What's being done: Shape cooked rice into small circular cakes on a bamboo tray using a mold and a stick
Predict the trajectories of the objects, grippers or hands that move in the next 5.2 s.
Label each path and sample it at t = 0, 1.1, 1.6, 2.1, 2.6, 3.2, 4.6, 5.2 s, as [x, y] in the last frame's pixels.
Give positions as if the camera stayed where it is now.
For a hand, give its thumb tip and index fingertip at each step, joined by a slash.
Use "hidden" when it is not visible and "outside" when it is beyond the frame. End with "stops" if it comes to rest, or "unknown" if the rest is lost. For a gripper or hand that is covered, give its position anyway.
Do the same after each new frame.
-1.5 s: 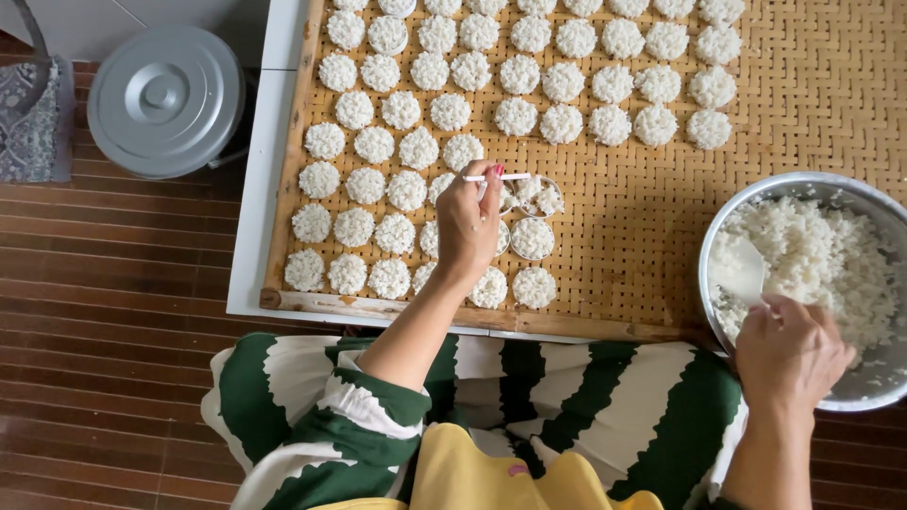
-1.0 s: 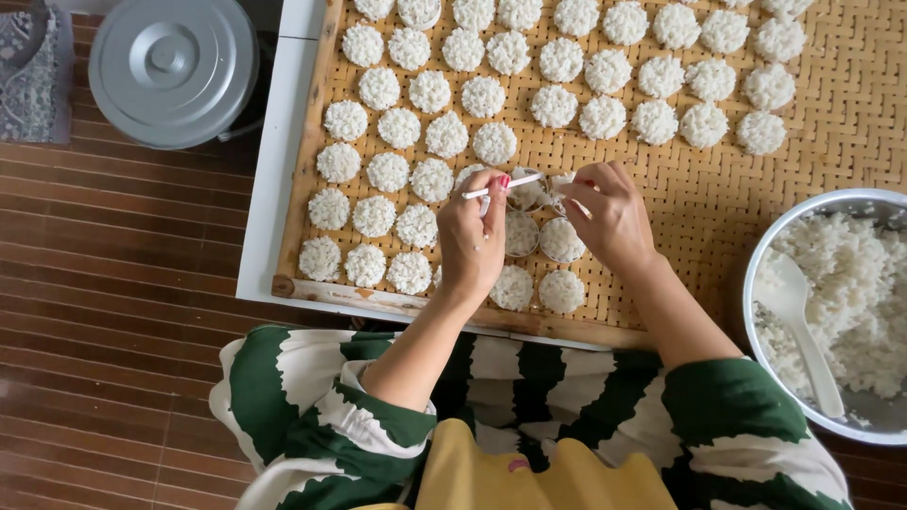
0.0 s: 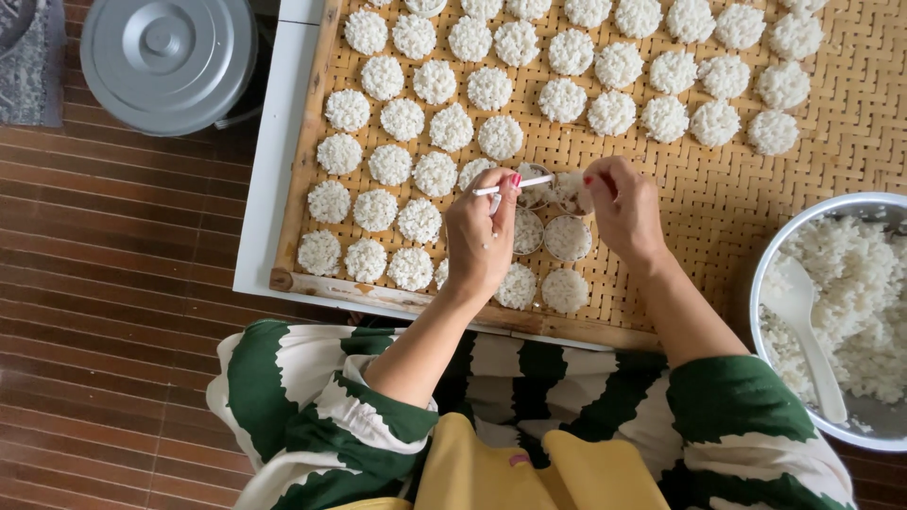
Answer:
white plastic rice paddle: [801, 320] [801, 320] [801, 320] [801, 320] [801, 320] [801, 320] [801, 289] [772, 261]
white chopstick: [513, 186] outside outside outside outside [746, 388] [719, 268] [582, 201]
white chopstick: hidden outside outside hidden hidden [637, 458] [685, 282] [538, 230]
left hand: [513, 180]/[518, 178] outside outside outside outside [690, 361]/[724, 379] [721, 270]/[725, 263] [573, 203]/[589, 197]
right hand: [594, 178]/[586, 178] outside outside outside outside [751, 409]/[736, 347] [815, 335]/[833, 301] [780, 311]/[808, 276]

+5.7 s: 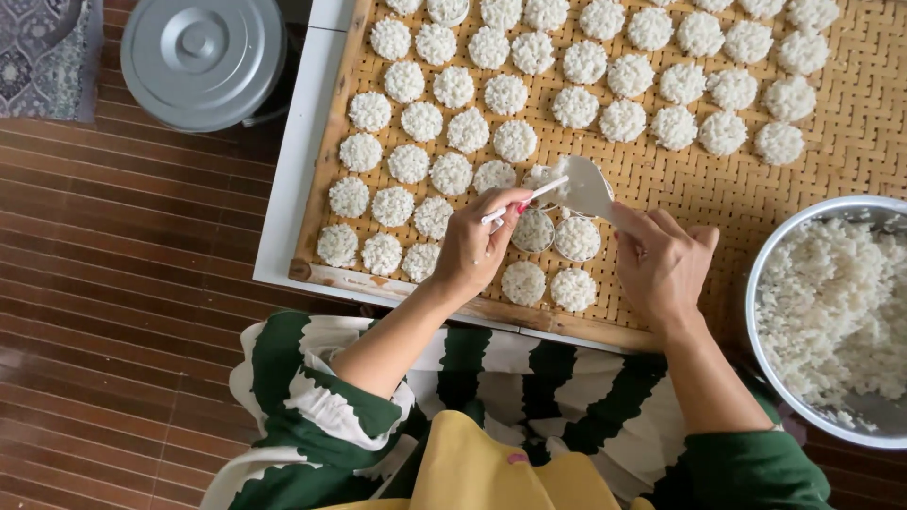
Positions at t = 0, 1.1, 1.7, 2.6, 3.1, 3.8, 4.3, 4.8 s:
white plastic rice paddle: [601, 201] [645, 219] [645, 212] [837, 279] [814, 333] stops
white chopstick: [526, 200] [550, 196] [574, 201] [559, 188] [540, 205] [529, 205] [527, 197] [656, 210]
white chopstick: hidden hidden hidden hidden [501, 289] [490, 282] [486, 277] [538, 278]
left hand: [520, 205]/[535, 195] [542, 198]/[558, 188] [572, 202]/[582, 197] [550, 188]/[561, 184] [507, 191]/[526, 200] [488, 191]/[511, 200] [482, 188]/[507, 193] [518, 194]/[559, 197]
right hand: [625, 233]/[614, 208] [669, 256]/[665, 226] [675, 254]/[665, 227] [845, 320]/[861, 296] [701, 249]/[693, 236] [609, 212]/[601, 201] [612, 204]/[605, 200] [693, 206]/[677, 207]

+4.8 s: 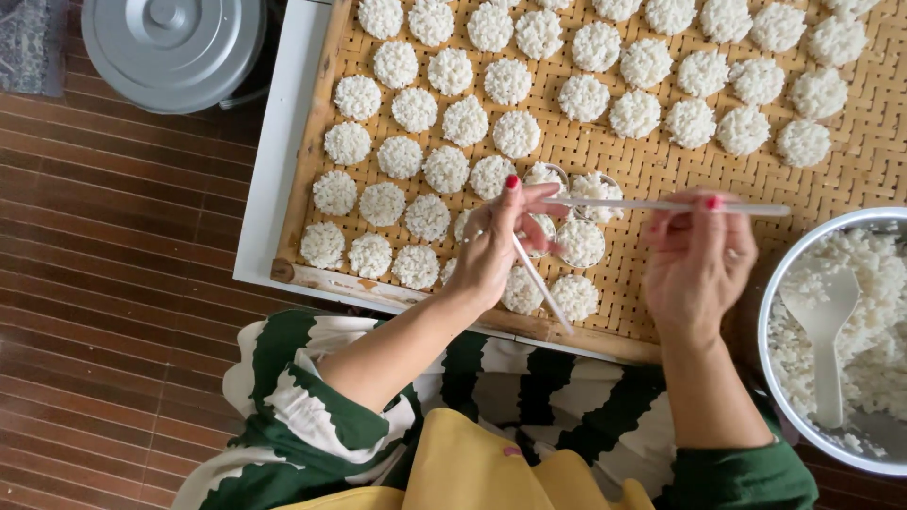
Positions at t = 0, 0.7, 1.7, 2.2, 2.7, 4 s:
white chopstick: [666, 205] [645, 216] [614, 229] [625, 220] [616, 214] [590, 200]
white chopstick: [536, 276] [532, 226] [533, 213] [537, 237] [519, 224] [488, 199]
left hand: [516, 186]/[561, 187] [541, 209]/[551, 215] [537, 207]/[539, 212] [557, 234]/[550, 236] [535, 213]/[527, 220] [499, 196]/[493, 205]
right hand: [707, 202]/[689, 203] [664, 201]/[645, 213] [622, 223]/[609, 223] [639, 207]/[621, 216] [629, 208]/[613, 206] [607, 196]/[590, 196]

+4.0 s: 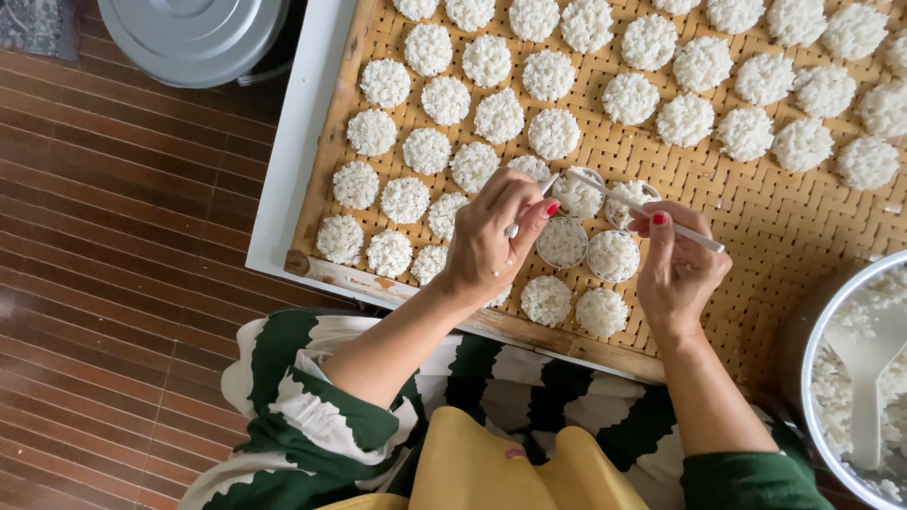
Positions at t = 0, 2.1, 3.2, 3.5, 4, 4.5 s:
white chopstick: [646, 210] [672, 201] [654, 207] [657, 212] [652, 221] [664, 222]
white chopstick: [536, 203] hidden outside [494, 371] [516, 229] [519, 222]
right hand: [668, 209]/[646, 205] [700, 200]/[689, 193] [665, 205]/[655, 202] [667, 214]/[657, 207] [662, 223]/[654, 215] [676, 225]/[665, 217]

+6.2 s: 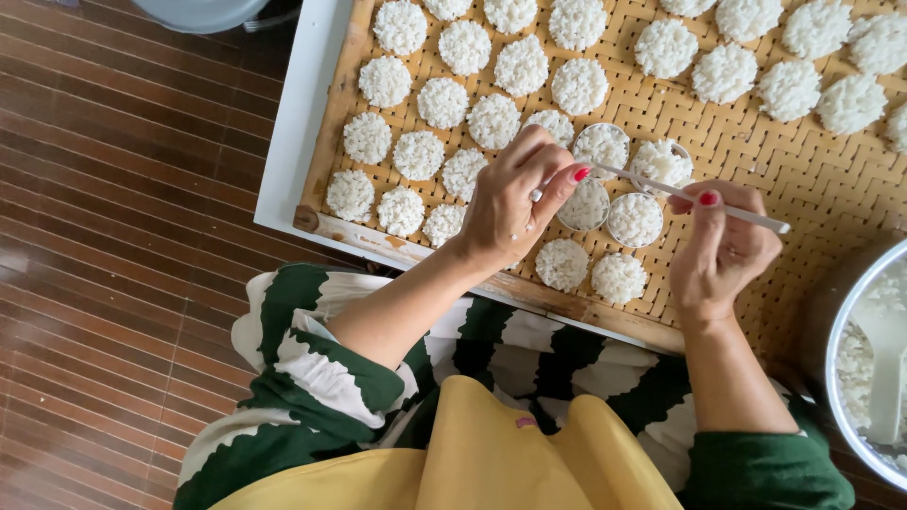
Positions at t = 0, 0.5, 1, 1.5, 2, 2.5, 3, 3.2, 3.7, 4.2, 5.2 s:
white chopstick: [683, 194] [722, 198] [708, 187] [682, 182] [683, 178] [658, 185] [655, 185] [664, 191] [672, 195] [760, 191] [782, 190]
white chopstick: [557, 180] [555, 179] [562, 169] [562, 172] [561, 169] [558, 156] [554, 156] [556, 158] [566, 168] [624, 178] [639, 189]
left hand: [580, 167]/[567, 176] [579, 165]/[566, 177] [578, 159]/[564, 176] [578, 166]/[570, 177] [572, 158]/[568, 172] [562, 149]/[561, 163] [561, 152]/[559, 165] [563, 154]/[561, 166] [580, 160]/[576, 172] [636, 192]/[624, 196] [649, 201]/[636, 210]
right hand: [708, 190]/[693, 191] [738, 190]/[717, 194] [715, 184]/[702, 178] [703, 181]/[680, 179] [704, 179]/[679, 174] [678, 182]/[657, 183] [670, 185]/[650, 182] [683, 191]/[660, 190] [695, 193]/[670, 194] [797, 180]/[759, 192] [819, 177]/[774, 188]

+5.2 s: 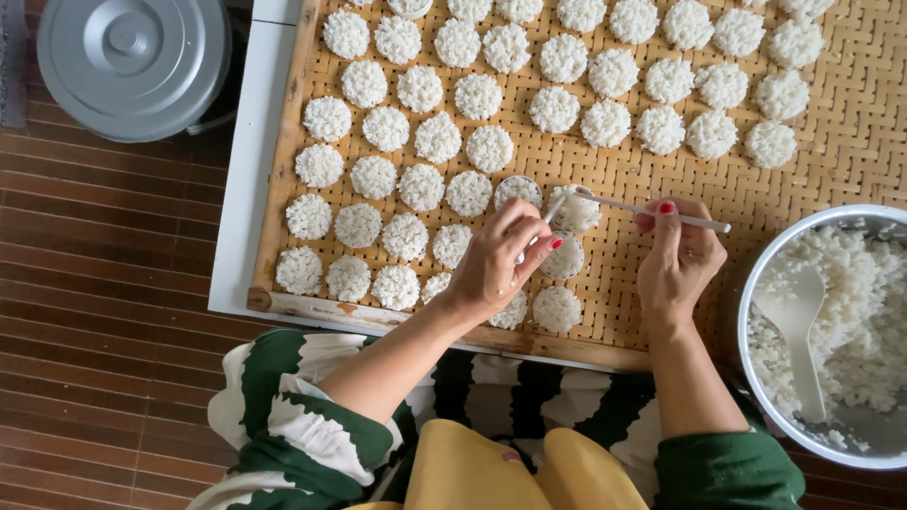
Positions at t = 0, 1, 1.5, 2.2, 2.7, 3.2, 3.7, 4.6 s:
white chopstick: [653, 211] [658, 218] [657, 222] [650, 215] [642, 206] [646, 220] [633, 224] [649, 227]
right hand: [675, 197]/[648, 209] [681, 205]/[656, 214] [680, 210]/[655, 218] [673, 205]/[647, 215] [664, 195]/[638, 200] [668, 209]/[642, 216] [654, 212]/[630, 223] [669, 213]/[644, 225]

